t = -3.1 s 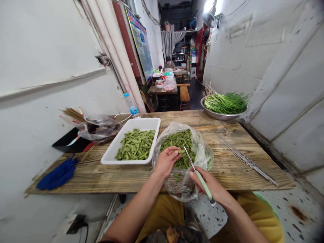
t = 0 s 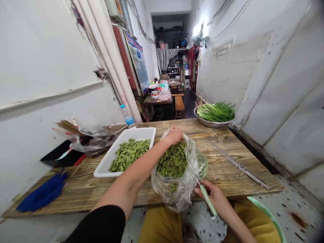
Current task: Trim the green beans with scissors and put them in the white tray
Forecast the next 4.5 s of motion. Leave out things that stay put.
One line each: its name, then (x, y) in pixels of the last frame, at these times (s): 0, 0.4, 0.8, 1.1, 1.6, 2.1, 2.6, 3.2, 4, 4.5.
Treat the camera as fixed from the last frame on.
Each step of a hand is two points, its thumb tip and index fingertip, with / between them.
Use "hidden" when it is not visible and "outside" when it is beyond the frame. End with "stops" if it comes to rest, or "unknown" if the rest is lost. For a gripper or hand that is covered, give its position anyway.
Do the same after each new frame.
scissors with pale green handles: hidden (193, 171) (190, 171) (190, 172) (184, 168) (184, 170) (185, 170) (191, 172) (209, 176) (219, 166)
green bean pod: hidden (177, 150) (174, 153) (174, 154) (167, 159) (168, 156) (170, 158) (141, 146) hidden hidden
left hand: (181, 139)/(181, 141) (177, 151)/(180, 150) (175, 154)/(176, 154) (175, 155)/(176, 155) (166, 153)/(166, 156) (171, 157)/(171, 153) (172, 158)/(172, 157) (143, 148)/(143, 144) (190, 167)/(192, 166) (204, 183)/(202, 167)

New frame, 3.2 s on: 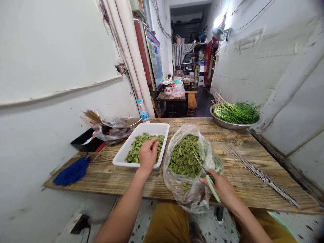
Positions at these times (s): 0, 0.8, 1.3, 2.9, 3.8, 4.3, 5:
scissors with pale green handles: (207, 175) (226, 181) (239, 173) (236, 168) (204, 172) (208, 171) (204, 174)
left hand: (158, 144)/(158, 139) (205, 169)/(207, 168) (222, 189)/(220, 171) (183, 150)/(187, 148) (193, 156)/(192, 160) (191, 153)/(189, 153) (193, 156)/(188, 158)
right hand: (201, 178)/(204, 174) (222, 183)/(225, 181) (228, 170)/(232, 171) (228, 170)/(228, 163) (200, 177)/(199, 168) (202, 175)/(203, 172) (198, 176)/(198, 173)

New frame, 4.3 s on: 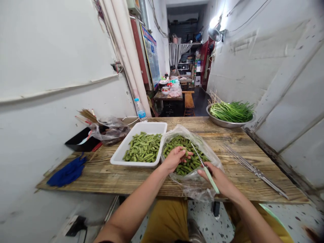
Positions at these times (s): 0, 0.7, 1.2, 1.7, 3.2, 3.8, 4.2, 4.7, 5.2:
scissors with pale green handles: (205, 167) (201, 169) (201, 168) (204, 169) (216, 187) (200, 172) (198, 177) (200, 176) (197, 177)
green bean pod: (187, 154) (188, 157) (189, 158) (153, 146) hidden hidden hidden hidden hidden
left hand: (188, 150)/(186, 150) (190, 153)/(186, 155) (191, 154)/(186, 157) (159, 146)/(158, 145) (187, 168)/(188, 169) (185, 162)/(186, 160) (186, 161)/(185, 160) (185, 157)/(184, 157) (184, 154)/(181, 157)
right hand: (199, 171)/(199, 168) (195, 171)/(195, 169) (193, 171)/(194, 172) (198, 172)/(199, 173) (210, 193)/(209, 183) (194, 172)/(193, 175) (193, 181)/(196, 173) (195, 178)/(196, 176) (192, 180)/(193, 175)

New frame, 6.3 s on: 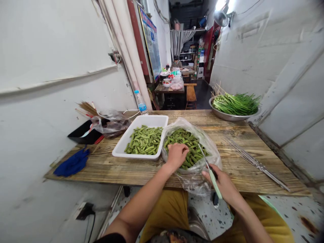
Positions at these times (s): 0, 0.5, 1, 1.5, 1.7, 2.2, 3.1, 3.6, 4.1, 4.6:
green bean pod: hidden hidden hidden hidden hidden hidden (195, 152) (191, 154) (186, 149) (194, 155)
left hand: (189, 151)/(189, 152) (192, 153)/(192, 152) (191, 152)/(191, 153) (190, 154)/(184, 161) (191, 155)/(185, 162) (161, 139)/(161, 131) (197, 152)/(197, 156) (195, 154)/(193, 157) (189, 146)/(186, 145) (195, 151)/(190, 151)
right hand: (205, 173)/(204, 166) (199, 171)/(197, 166) (199, 173)/(201, 161) (200, 173)/(201, 162) (199, 175)/(198, 163) (208, 169)/(208, 162) (204, 173)/(204, 166) (201, 173)/(201, 175) (199, 168)/(198, 170) (198, 166)/(198, 171)

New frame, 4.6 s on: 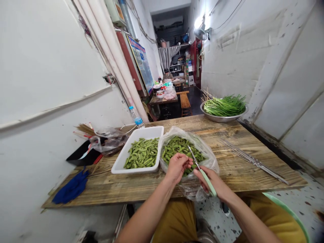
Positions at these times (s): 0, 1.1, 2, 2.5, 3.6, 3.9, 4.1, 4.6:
scissors with pale green handles: (200, 169) (206, 175) (201, 173) (202, 173) (212, 176) (210, 174) (208, 172) (207, 169)
green bean pod: hidden hidden hidden hidden hidden (191, 159) (190, 159) (184, 156)
left hand: (189, 157)/(186, 158) (188, 162)/(189, 160) (186, 158)/(186, 156) (187, 160)/(188, 162) (194, 162)/(195, 161) (195, 161)/(196, 161) (193, 162)/(194, 162) (187, 156)/(184, 155)
right hand: (193, 171)/(195, 176) (201, 177)/(202, 179) (196, 178)/(196, 170) (197, 176)/(197, 172) (209, 179)/(211, 171) (209, 178)/(209, 169) (207, 176)/(205, 170) (205, 175)/(203, 168)

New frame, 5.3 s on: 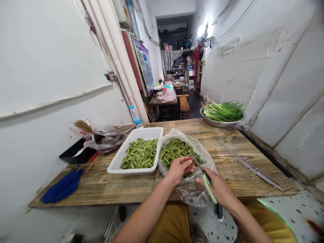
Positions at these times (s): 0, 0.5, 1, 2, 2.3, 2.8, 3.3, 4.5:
green bean pod: hidden hidden (173, 150) (179, 155) (180, 155) (180, 156) (180, 163) hidden
left hand: (193, 160)/(192, 160) (194, 161)/(191, 159) (176, 152)/(177, 151) (189, 156)/(188, 157) (190, 156)/(187, 158) (189, 157)/(187, 157) (189, 164)/(189, 164) (186, 155)/(184, 154)
right hand: (198, 178)/(200, 169) (196, 178)/(196, 170) (202, 182)/(202, 175) (200, 177)/(200, 166) (200, 178)/(200, 167) (199, 178)/(198, 171) (197, 179)/(196, 178) (201, 179)/(201, 171)

